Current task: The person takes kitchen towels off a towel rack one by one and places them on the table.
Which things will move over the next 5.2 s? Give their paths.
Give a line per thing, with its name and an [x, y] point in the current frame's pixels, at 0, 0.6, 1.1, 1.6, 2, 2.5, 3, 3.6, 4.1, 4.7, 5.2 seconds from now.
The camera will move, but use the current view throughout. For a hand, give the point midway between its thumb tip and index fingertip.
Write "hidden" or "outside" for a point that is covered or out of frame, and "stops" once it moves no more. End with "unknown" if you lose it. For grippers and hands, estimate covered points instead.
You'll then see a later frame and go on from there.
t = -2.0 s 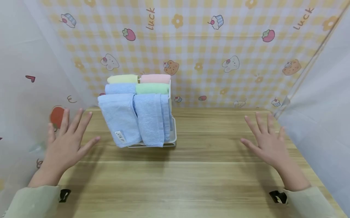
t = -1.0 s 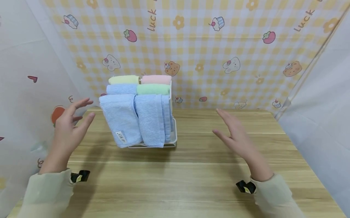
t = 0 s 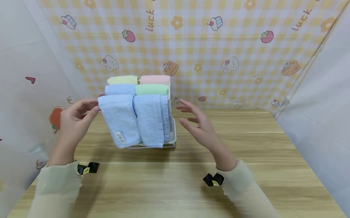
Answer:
light blue towel: [153, 120] [153, 120] [153, 120] [152, 120] [153, 120] [154, 120] [155, 117] [156, 109] [162, 98] [166, 92] [172, 86]
right hand: [177, 110] [164, 107] [157, 104] [150, 102] [150, 102] [152, 102] [154, 100] [157, 94] [166, 84] [177, 78] [185, 74]

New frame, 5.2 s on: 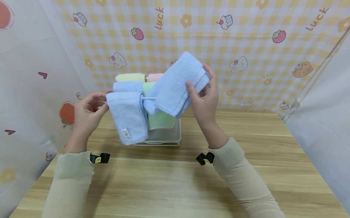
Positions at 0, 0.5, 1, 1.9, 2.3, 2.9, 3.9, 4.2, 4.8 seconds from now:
light blue towel: [179, 85] [196, 78] [205, 75] [217, 88] [226, 94] [207, 112] [198, 123] stops
right hand: [194, 72] [215, 68] [228, 67] [232, 76] [238, 78] [215, 102] [202, 108] [201, 108] [200, 113]

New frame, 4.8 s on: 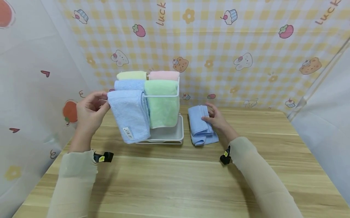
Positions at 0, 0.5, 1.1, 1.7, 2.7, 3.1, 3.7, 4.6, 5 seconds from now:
light blue towel with white label: [130, 116] [130, 116] [130, 116] [130, 116] [130, 116] [129, 117] [130, 117] [142, 115] [153, 111]
right hand: [203, 111] [210, 113] [211, 112] [180, 113] [140, 104] [131, 101] [128, 101] [144, 100] [158, 95]

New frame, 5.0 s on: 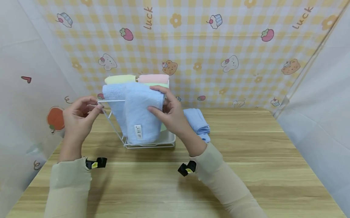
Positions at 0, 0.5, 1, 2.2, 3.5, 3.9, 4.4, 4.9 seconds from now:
light blue towel with white label: [143, 114] [153, 107] [160, 97] [200, 86] [222, 120] [221, 124] [219, 124] [218, 125]
right hand: [147, 98] [160, 93] [171, 85] [216, 78] [225, 105] [220, 107] [218, 109] [216, 113]

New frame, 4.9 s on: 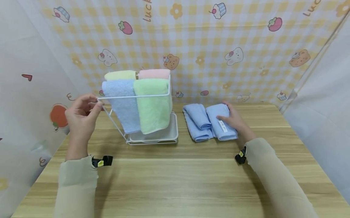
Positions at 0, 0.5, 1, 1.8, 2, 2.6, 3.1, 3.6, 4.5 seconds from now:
light blue towel with white label: [221, 122] [223, 123] [231, 113] stops
left hand: [96, 100] [96, 100] [96, 100] [100, 105] [104, 107] [108, 112] [111, 113] stops
right hand: [220, 109] [225, 111] [234, 117] [229, 117] [221, 113] [193, 91] [165, 77] [152, 81] [151, 85]

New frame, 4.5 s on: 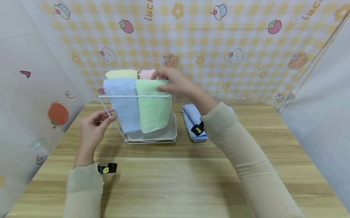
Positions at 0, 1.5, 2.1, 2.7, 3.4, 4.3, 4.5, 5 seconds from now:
light green towel: [154, 105] [153, 99] [154, 85] [158, 79] [167, 70] [191, 62] [198, 65] [213, 76]
right hand: [151, 84] [155, 76] [166, 64] [175, 61] [188, 57] [215, 54] [221, 55] [232, 65]

